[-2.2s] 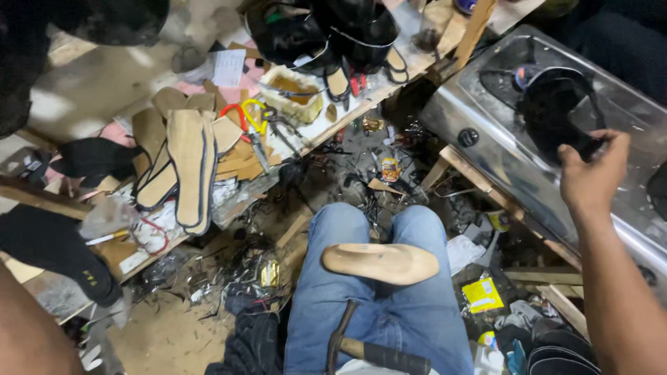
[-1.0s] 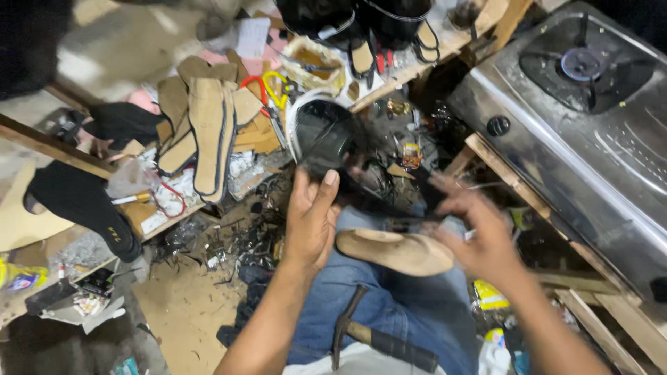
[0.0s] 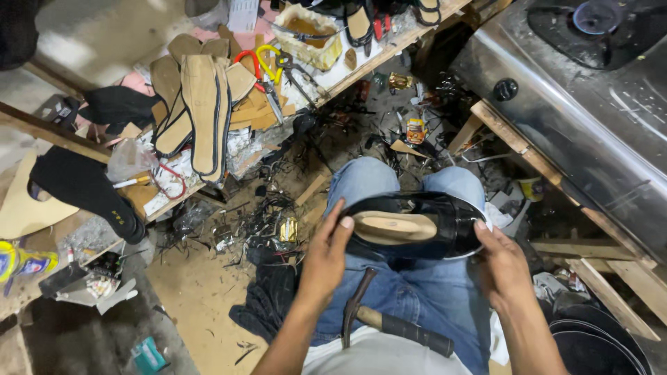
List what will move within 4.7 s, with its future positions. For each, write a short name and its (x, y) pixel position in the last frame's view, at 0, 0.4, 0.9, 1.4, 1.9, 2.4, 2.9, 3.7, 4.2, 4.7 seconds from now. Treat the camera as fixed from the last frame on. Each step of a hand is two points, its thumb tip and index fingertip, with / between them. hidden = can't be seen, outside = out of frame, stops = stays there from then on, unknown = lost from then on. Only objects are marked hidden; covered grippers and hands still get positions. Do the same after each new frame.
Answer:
glossy black shoe upper: (432, 226) (438, 234) (443, 239) (459, 223) (377, 200) (266, 164) (252, 148) (341, 165) (370, 197) (320, 159)
wooden shoe last: (398, 227) (407, 230) (409, 231) (406, 219) (334, 210) (296, 186) (284, 180) (326, 169) (338, 186) (317, 167)
dark metal pincers: (296, 77) (296, 77) (296, 77) (296, 77) (296, 77) (296, 77) (334, 113) (426, 201) (428, 219) (377, 191)
left hand: (348, 221)/(343, 199) (370, 235)/(345, 207) (376, 226)/(356, 206) (346, 216)/(343, 197) (412, 227)/(348, 184) (235, 168)/(250, 155) (219, 152)/(226, 138) (352, 175)/(344, 137) (383, 207)/(381, 170) (323, 168)/(321, 135)
right hand: (482, 224)/(468, 220) (483, 231)/(474, 224) (489, 232)/(482, 233) (520, 226)/(515, 217) (408, 213)/(431, 158) (252, 124)/(243, 90) (274, 78)/(274, 53) (411, 201)/(413, 216) (418, 223)/(447, 229) (358, 195)/(360, 179)

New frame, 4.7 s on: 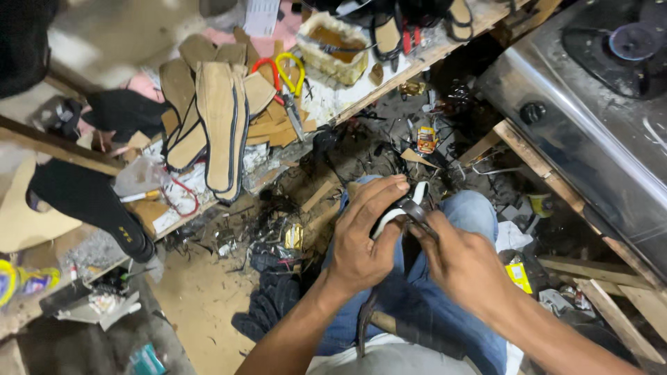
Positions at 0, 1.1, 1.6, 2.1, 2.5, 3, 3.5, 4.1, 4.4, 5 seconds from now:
glossy black shoe upper: (396, 208) (408, 216) (378, 205) (390, 210) (387, 217) (424, 197) (422, 192) (417, 193) (416, 196) (365, 206)
wooden shoe last: (365, 198) (401, 230) (377, 225) (375, 234) (378, 231) (406, 212) (405, 210) (401, 221) (395, 220) (362, 215)
hammer with black-wrapped handle: (391, 325) (391, 325) (391, 325) (391, 325) (391, 325) (397, 341) (512, 248) (458, 237) (466, 257) (391, 336)
dark metal pincers: (422, 221) (431, 220) (398, 209) (398, 228) (433, 256) hidden hidden hidden hidden hidden
left hand: (396, 216)/(401, 185) (398, 224)/(405, 194) (376, 207)/(366, 171) (373, 207)/(385, 186) (359, 202)/(352, 184) (405, 171)/(401, 150) (402, 181)/(402, 154) (399, 194)/(401, 156) (403, 196)/(393, 152) (327, 191)/(337, 169)
right hand: (421, 238)/(424, 222) (442, 255)/(457, 246) (414, 234)/(421, 215) (412, 247)/(418, 235) (456, 293)/(456, 272) (403, 360)/(403, 346) (479, 247)/(471, 255) (437, 234)/(432, 221) (438, 237)/(429, 208) (429, 280)/(427, 260)

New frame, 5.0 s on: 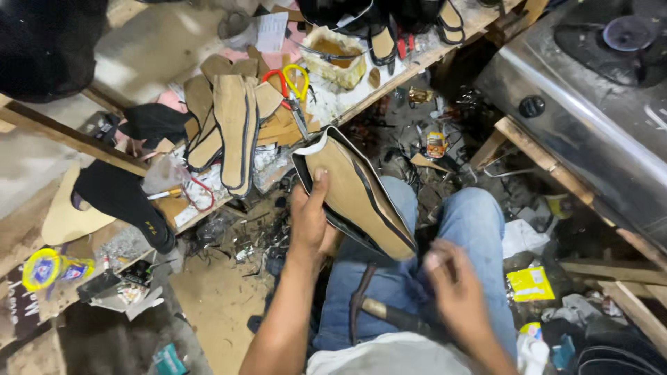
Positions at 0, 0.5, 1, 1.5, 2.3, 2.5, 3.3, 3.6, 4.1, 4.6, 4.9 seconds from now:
glossy black shoe upper: (360, 187) (386, 211) (390, 228) (355, 215) (411, 198) (381, 175) (376, 162) (364, 163) (364, 174) (370, 180) (390, 202)
wooden shoe last: (356, 196) (407, 215) (388, 208) (371, 208) (413, 205) (383, 190) (375, 197) (368, 195) (368, 198) (375, 208) (392, 205)
left hand: (324, 174)/(334, 156) (358, 190)/(374, 183) (353, 205)/(378, 199) (320, 204)/(348, 192) (417, 266)/(383, 182) (404, 201)/(364, 133) (385, 189)/(354, 127) (378, 185)/(340, 137) (376, 218)/(337, 148) (388, 210)/(346, 149) (401, 228)/(374, 158)
right hand: (425, 261)/(425, 245) (418, 267)/(443, 214) (430, 266)/(396, 245) (404, 271)/(423, 205) (421, 162)/(411, 153) (376, 183)/(359, 126) (371, 170)/(382, 119) (384, 195)/(388, 174) (393, 189)/(389, 200) (380, 204)/(400, 162) (395, 232)/(380, 171)

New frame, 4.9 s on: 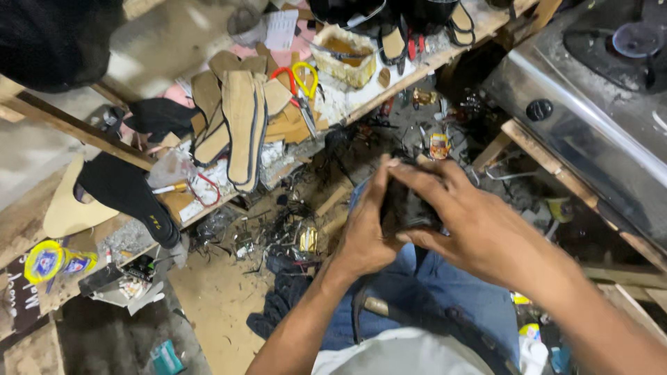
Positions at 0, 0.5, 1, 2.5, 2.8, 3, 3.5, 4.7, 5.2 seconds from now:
glossy black shoe upper: (406, 203) (439, 210) (365, 227) (408, 247) (377, 204) (360, 220) (370, 237) (374, 213) (373, 216)
wooden shoe last: (409, 206) (442, 173) (386, 208) (392, 285) (379, 211) (360, 227) (373, 226) (376, 220) (377, 209)
dark metal pincers: (471, 331) (471, 331) (471, 331) (471, 331) (471, 331) (471, 331) (471, 331) (401, 206) (387, 195)
left hand: (415, 230)/(391, 160) (434, 237)/(413, 155) (318, 223)/(356, 196) (376, 242)/(386, 236) (399, 255)/(416, 238) (400, 252)/(407, 243) (375, 218)/(363, 195) (380, 223)/(364, 195) (371, 210)/(363, 180)
right hand: (412, 233)/(399, 173) (455, 248)/(439, 198) (419, 268)/(407, 249) (439, 231)/(428, 223) (424, 208)/(421, 210) (397, 220)/(386, 202) (441, 253)/(453, 234) (414, 232)/(418, 232) (394, 219)/(397, 213)

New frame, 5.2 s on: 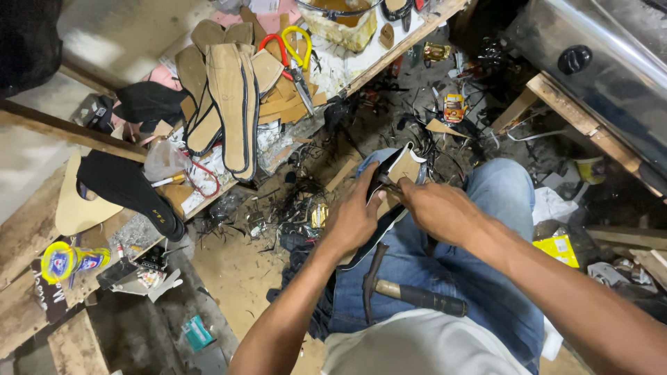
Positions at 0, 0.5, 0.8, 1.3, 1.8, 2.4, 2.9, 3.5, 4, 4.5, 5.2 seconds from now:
glossy black shoe upper: (384, 200) (396, 195) (383, 216) (361, 211) (380, 196) (385, 172) (391, 168) (393, 175) (419, 207) (433, 250) (427, 210)
wooden shoe last: (388, 193) (402, 195) (388, 207) (351, 221) (376, 183) (395, 178) (398, 178) (403, 184) (402, 182) (437, 217) (427, 235)
dark metal pincers: (396, 190) (428, 203) (406, 207) (385, 229) (400, 221) (379, 201) (377, 209) (408, 216) (443, 281) stops
left hand: (382, 195)/(371, 161) (391, 189)/(384, 174) (389, 202)/(382, 166) (328, 246)/(319, 210) (360, 227)/(348, 202) (357, 205)/(348, 184) (359, 190)/(356, 175) (371, 216)/(352, 179) (376, 253)/(370, 198) (381, 263)/(394, 217) (438, 249)/(416, 167)
right hand: (408, 202)/(410, 194) (450, 220)/(446, 215) (410, 217)/(416, 213) (378, 243)/(387, 238) (390, 239)/(403, 241) (386, 221)/(392, 218) (396, 226)/(393, 218) (400, 228)/(397, 220) (495, 268)/(517, 207) (496, 283)/(472, 233) (439, 228)/(444, 177)

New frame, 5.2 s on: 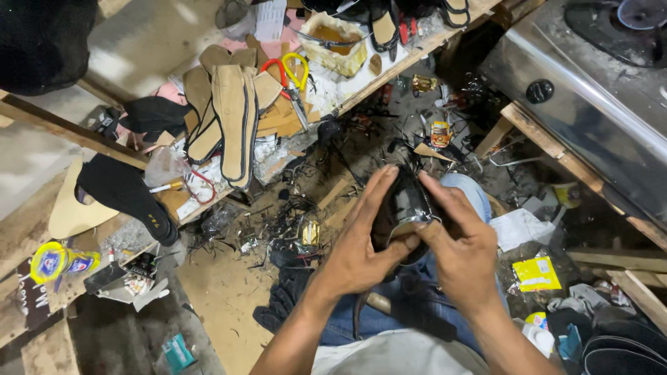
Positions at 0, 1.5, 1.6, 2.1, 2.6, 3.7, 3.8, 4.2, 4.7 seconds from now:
glossy black shoe upper: (404, 208) (433, 220) (425, 207) (400, 170) outside outside outside (608, 77) (475, 213)
wooden shoe last: (404, 231) (439, 171) (458, 171) (426, 206) outside outside outside (633, 42) (468, 212)
left hand: (414, 244)/(395, 170) (436, 225)/(453, 195) (408, 204)/(372, 162) (377, 193)/(389, 200) (304, 216)/(313, 213) (295, 217)/(301, 212) (293, 219)/(299, 214) (355, 186)/(352, 176) (486, 186)/(471, 158)
right hand: (415, 225)/(419, 179) (497, 230)/(460, 207) (500, 246)/(480, 188) (430, 244)/(447, 210) outside outside outside outside (460, 288)/(474, 279)

